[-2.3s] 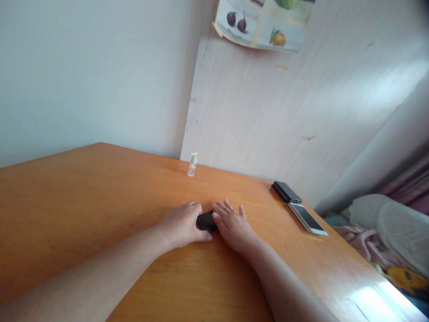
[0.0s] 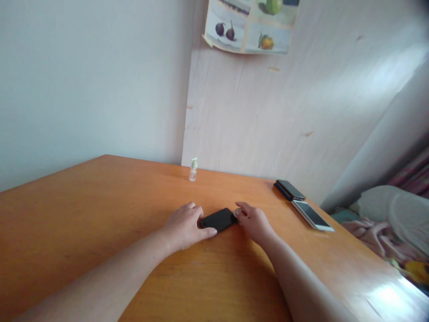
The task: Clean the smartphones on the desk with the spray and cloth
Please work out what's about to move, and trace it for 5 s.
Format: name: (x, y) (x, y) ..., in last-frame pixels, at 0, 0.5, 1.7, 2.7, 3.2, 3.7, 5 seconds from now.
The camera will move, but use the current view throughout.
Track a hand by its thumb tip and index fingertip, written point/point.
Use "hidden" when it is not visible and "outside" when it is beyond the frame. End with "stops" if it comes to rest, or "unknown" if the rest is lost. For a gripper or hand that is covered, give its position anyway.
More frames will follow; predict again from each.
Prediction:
small white cleaning cloth: (237, 216) (235, 213) (238, 207) (222, 209) (218, 211) (214, 213) (240, 204)
left hand: (214, 231)/(203, 223) (211, 230)/(204, 221) (214, 222)/(210, 226) stops
right hand: (238, 212)/(235, 206) (237, 213)/(234, 211) (244, 202)/(242, 205) (226, 210)/(224, 216) (225, 213)/(223, 218) (222, 216)/(219, 219) (240, 203)/(238, 209)

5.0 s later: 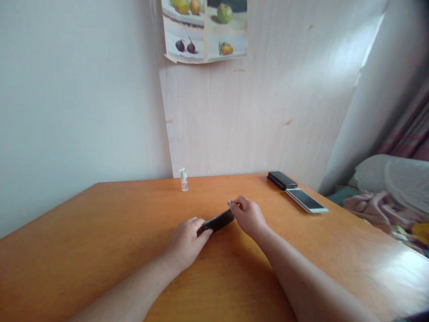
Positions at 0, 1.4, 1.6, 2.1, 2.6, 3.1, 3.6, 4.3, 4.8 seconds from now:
black smartphone: (217, 222) (216, 220) (214, 221) (211, 212) (204, 218) (204, 220) stops
small white cleaning cloth: (231, 205) (232, 209) (231, 210) (230, 204) (216, 207) (217, 210) (216, 212) (211, 214) (211, 215)
left hand: (209, 230)/(205, 236) (209, 228)/(207, 231) (208, 227)/(205, 231) (205, 220)/(205, 221) (205, 224)/(203, 229) (206, 225)/(207, 226) stops
right hand: (230, 204)/(231, 211) (233, 207)/(232, 210) (231, 213)/(231, 215) (232, 203)/(229, 207) (217, 210)/(215, 211) (220, 207)/(221, 213) (218, 210)/(221, 216) stops

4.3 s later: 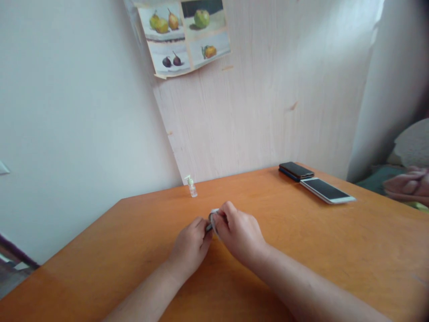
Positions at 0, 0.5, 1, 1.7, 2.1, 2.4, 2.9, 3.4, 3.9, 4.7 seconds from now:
black smartphone: (209, 226) (210, 226) (213, 225) (210, 223) (207, 223) (214, 231) (224, 226) (222, 227) (213, 233) (224, 226)
small white cleaning cloth: (214, 218) (214, 219) (220, 213) (227, 212) (222, 227) (226, 225) (236, 203) (235, 211) (210, 231) (235, 213)
left hand: (213, 231)/(214, 233) (212, 231)/(214, 233) (213, 230)/(215, 233) (212, 226)/(212, 231) (216, 226)/(220, 226) (214, 230)/(214, 233) (217, 232)/(215, 241) (218, 233)/(215, 242) (218, 234)/(217, 242) (221, 234)/(218, 241)
right hand: (217, 217)/(222, 222) (219, 216)/(223, 221) (223, 213)/(227, 218) (228, 204)/(231, 209) (222, 222)/(221, 222) (228, 220)/(227, 224) (238, 201)/(237, 206) (237, 206)/(239, 209) (215, 229)/(216, 230) (233, 211)/(240, 216)

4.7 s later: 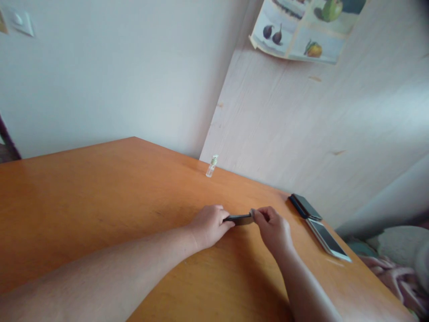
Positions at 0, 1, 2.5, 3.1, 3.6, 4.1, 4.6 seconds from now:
black smartphone: (239, 219) (237, 220) (239, 219) (238, 217) (238, 209) stops
small white cleaning cloth: (253, 214) (245, 215) (231, 220) (252, 221) (255, 207) (256, 201) (264, 203)
left hand: (233, 225)/(226, 228) (233, 226)/(227, 229) (231, 224)/(227, 230) (231, 221)/(223, 227) (232, 211)/(227, 217) (233, 217)/(234, 216) (229, 214)/(232, 213)
right hand: (253, 211)/(254, 218) (248, 212)/(249, 219) (237, 217)/(235, 219) (255, 218)/(254, 224) (256, 207)/(248, 209) (262, 205)/(255, 204) (270, 200)/(259, 206)

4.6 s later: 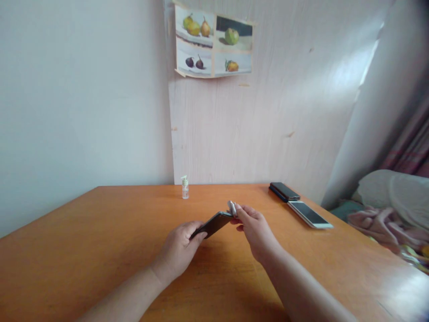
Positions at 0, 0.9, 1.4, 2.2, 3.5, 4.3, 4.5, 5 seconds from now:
black smartphone: (212, 225) (213, 230) (211, 240) (208, 244) (210, 242) (216, 244) (210, 248) (213, 246)
small white cleaning cloth: (233, 209) (231, 211) (225, 225) (217, 234) hidden (227, 229) (211, 238) (218, 236)
left hand: (205, 234)/(209, 231) (208, 237)/(209, 239) (206, 237)/(208, 240) (207, 266)/(205, 237) (213, 260)/(206, 236) (212, 261)/(207, 235) stops
right hand: (235, 205)/(230, 214) (233, 210)/(231, 216) (229, 221)/(228, 225) (220, 236)/(217, 239) (217, 245)/(210, 248) (229, 227)/(225, 228) (218, 238)/(210, 239) (222, 236)/(217, 239)

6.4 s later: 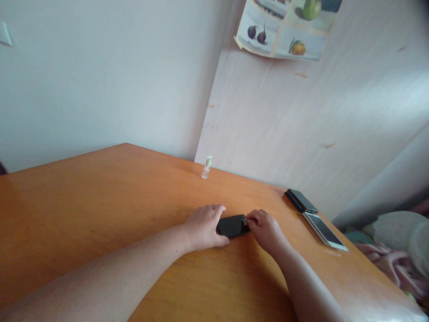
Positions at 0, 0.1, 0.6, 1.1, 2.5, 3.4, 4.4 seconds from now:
small white cleaning cloth: (246, 221) (241, 223) (242, 228) (240, 230) hidden hidden hidden
left hand: (227, 242)/(225, 216) (226, 241)/(225, 216) (226, 241)/(225, 218) (225, 242)/(226, 220) (222, 240)/(225, 216) (222, 238)/(226, 206) (222, 235)/(224, 202)
right hand: (249, 222)/(243, 223) (246, 225)/(242, 226) (247, 229)/(244, 231) (246, 230)/(244, 232) (245, 227)/(234, 220) (243, 228)/(231, 216) (239, 223)/(230, 215)

